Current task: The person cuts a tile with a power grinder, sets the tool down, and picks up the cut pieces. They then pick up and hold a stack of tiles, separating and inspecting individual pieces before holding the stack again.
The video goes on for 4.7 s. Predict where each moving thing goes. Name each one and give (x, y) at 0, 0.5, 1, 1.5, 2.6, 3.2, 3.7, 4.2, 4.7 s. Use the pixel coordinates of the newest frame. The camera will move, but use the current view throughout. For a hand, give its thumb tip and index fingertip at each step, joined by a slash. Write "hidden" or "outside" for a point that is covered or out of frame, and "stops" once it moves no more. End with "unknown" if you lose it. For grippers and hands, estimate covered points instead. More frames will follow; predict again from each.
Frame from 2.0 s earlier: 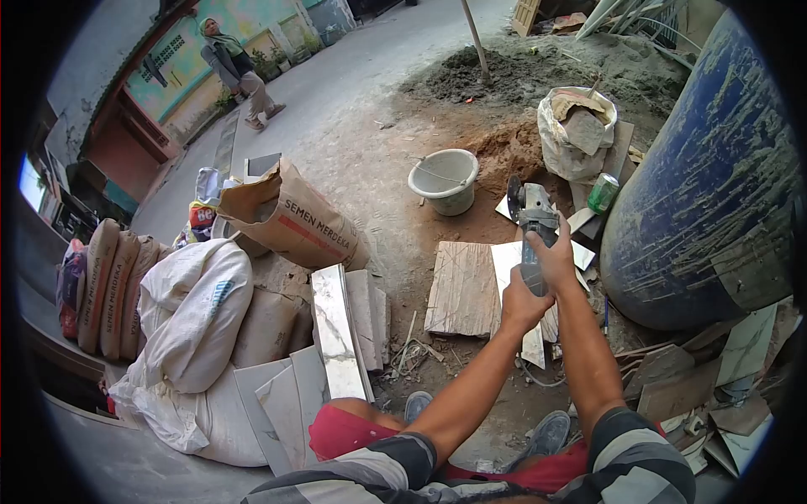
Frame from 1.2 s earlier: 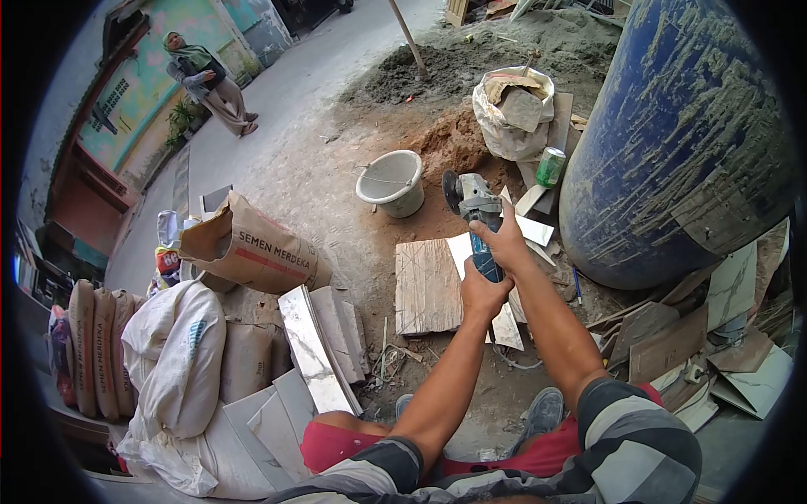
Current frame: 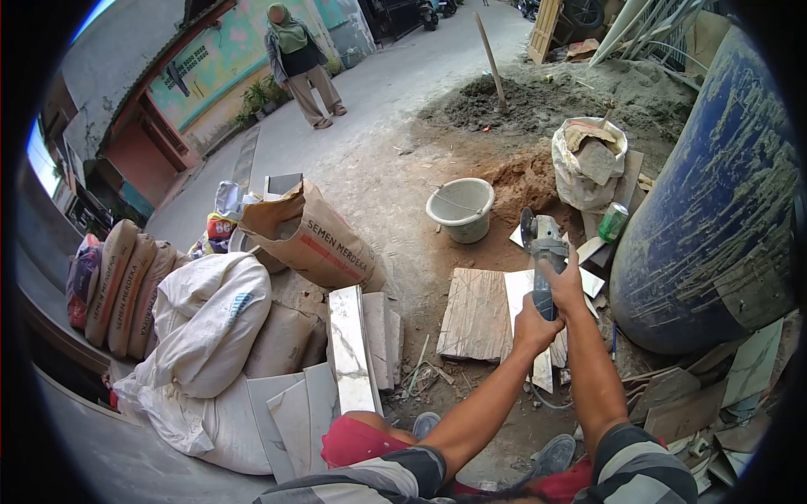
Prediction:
angle grinder: (549, 258) (551, 258) (552, 257) (552, 256) (554, 272) (557, 277) (556, 284) (558, 280) (534, 290)
left hand: (565, 315)/(536, 299) (567, 316)/(538, 301) (568, 316)/(539, 300) (567, 315)/(538, 298) (560, 331)/(536, 316) (555, 343)/(554, 324) (560, 349)/(563, 329) (526, 339)/(521, 342) (512, 364)/(504, 372)
right hand: (538, 262)/(561, 244) (543, 261)/(565, 246) (544, 260)/(566, 245) (543, 259)/(566, 244) (549, 269)/(568, 270) (538, 295)/(548, 286) (538, 309)/(545, 302) (546, 311)/(571, 297) (529, 320)/(549, 307)

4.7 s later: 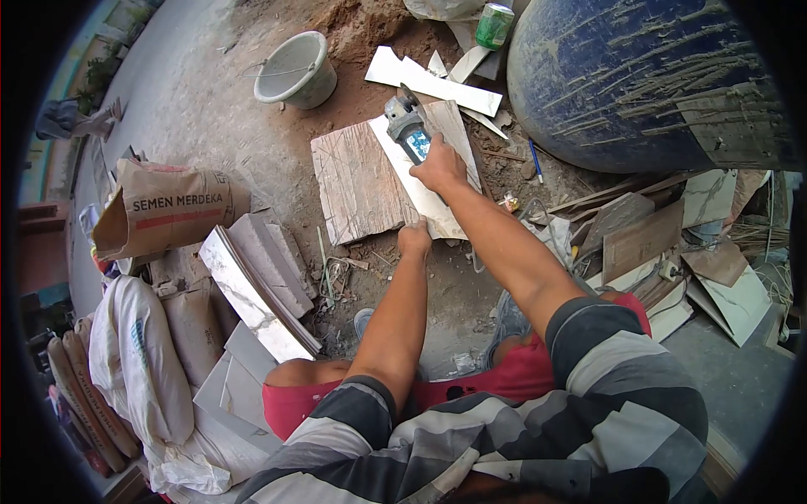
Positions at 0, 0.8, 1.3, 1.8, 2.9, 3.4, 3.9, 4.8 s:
angle grinder: (410, 132) (396, 126) (395, 125) (394, 123) (393, 123) (392, 122) (394, 124) (398, 131)
left hand: (423, 220)/(419, 231) (417, 201)/(405, 175) (417, 209)/(406, 175) (417, 208)/(405, 178) stops
right hand: (417, 171)/(438, 146) (405, 158)/(422, 137) (401, 156)/(418, 135) (397, 155)/(418, 134) (395, 157)/(416, 135) (396, 156)/(417, 134) (397, 159)/(418, 136) (399, 166)/(422, 145)

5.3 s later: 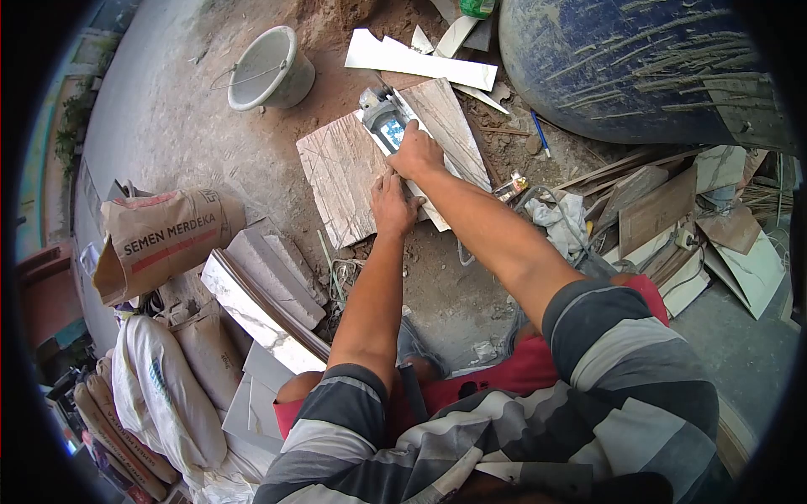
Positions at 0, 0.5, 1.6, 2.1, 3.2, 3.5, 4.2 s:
angle grinder: (387, 121) (385, 119) (389, 126) (392, 129) (400, 141) (403, 145) (409, 153)
right hand: (392, 160)/(415, 132) (388, 157)/(413, 130) (396, 166)/(419, 139) (399, 168)/(422, 141) (402, 182)/(429, 152) (406, 184)/(432, 157) (415, 194)/(437, 165)

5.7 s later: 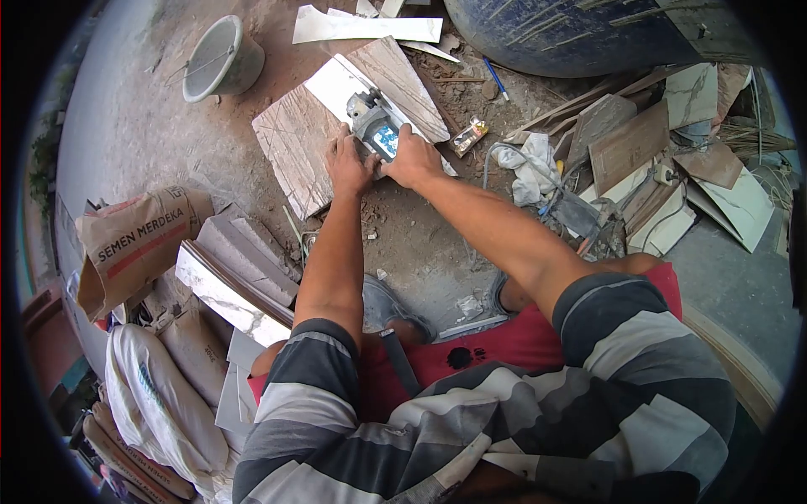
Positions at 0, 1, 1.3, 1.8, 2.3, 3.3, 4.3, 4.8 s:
angle grinder: (377, 130) (394, 148) (400, 153) (410, 163) (419, 174) (440, 193) (462, 214) (378, 99)
right hand: (386, 168)/(409, 138) (405, 185)/(426, 156) (409, 191)/(429, 160) unknown

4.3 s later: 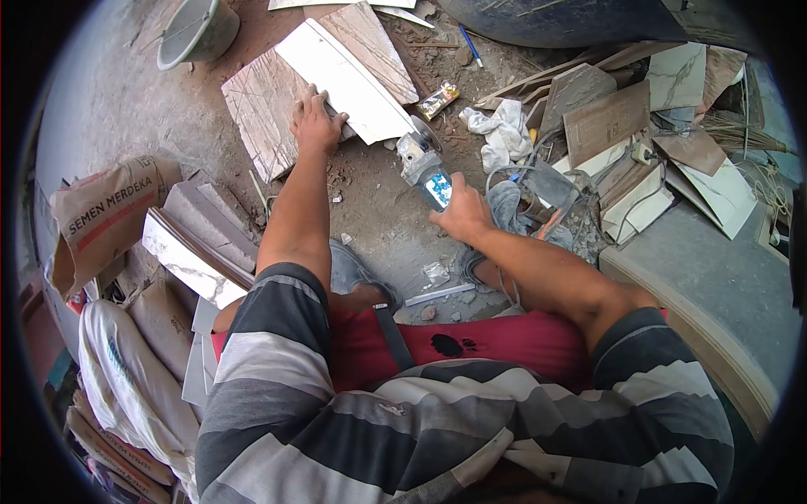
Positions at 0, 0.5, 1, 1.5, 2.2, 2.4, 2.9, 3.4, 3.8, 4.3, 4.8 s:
angle grinder: (427, 175) (345, 58) (295, 40) (295, 39) (294, 38) (295, 38) (297, 40) (299, 43) (302, 45) (305, 48) (317, 56)
right hand: (436, 214)/(457, 187) (352, 99)/(381, 66) (302, 74)/(325, 44) unknown

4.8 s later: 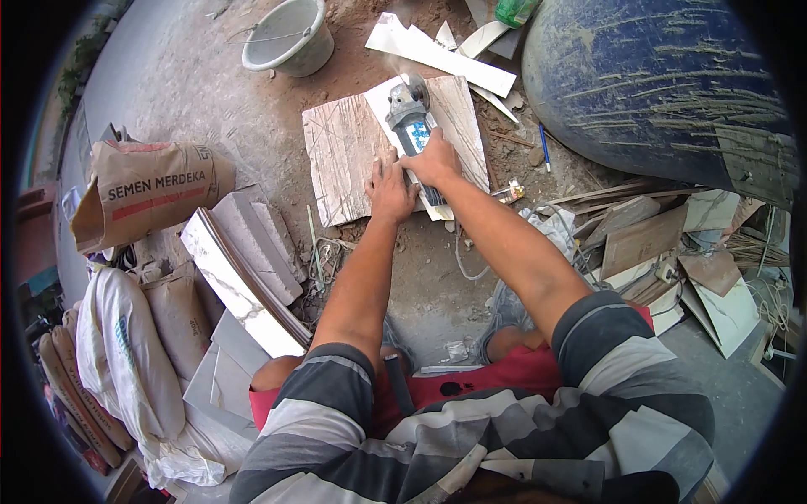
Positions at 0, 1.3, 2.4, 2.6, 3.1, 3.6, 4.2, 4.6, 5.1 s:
angle grinder: (411, 123) (438, 118) (586, 214) (602, 219) (611, 228) (584, 203) (571, 204) (548, 197) (554, 170)
left hand: (417, 191)/(398, 164) (445, 113)/(435, 102) (553, 295)/(554, 273) (550, 305)/(552, 284) (570, 311)/(573, 282) (563, 286)/(560, 236) (551, 281)/(555, 243) (542, 284)/(540, 236) (553, 269)/(542, 230)
right hand: (404, 163)/(435, 139) (430, 154)/(450, 125) (549, 280)/(580, 250) (580, 248)/(608, 241) (591, 234)/(599, 231) (566, 196)/(638, 194) (566, 189)/(607, 205) (537, 178)/(580, 185) (536, 220)/(519, 192)

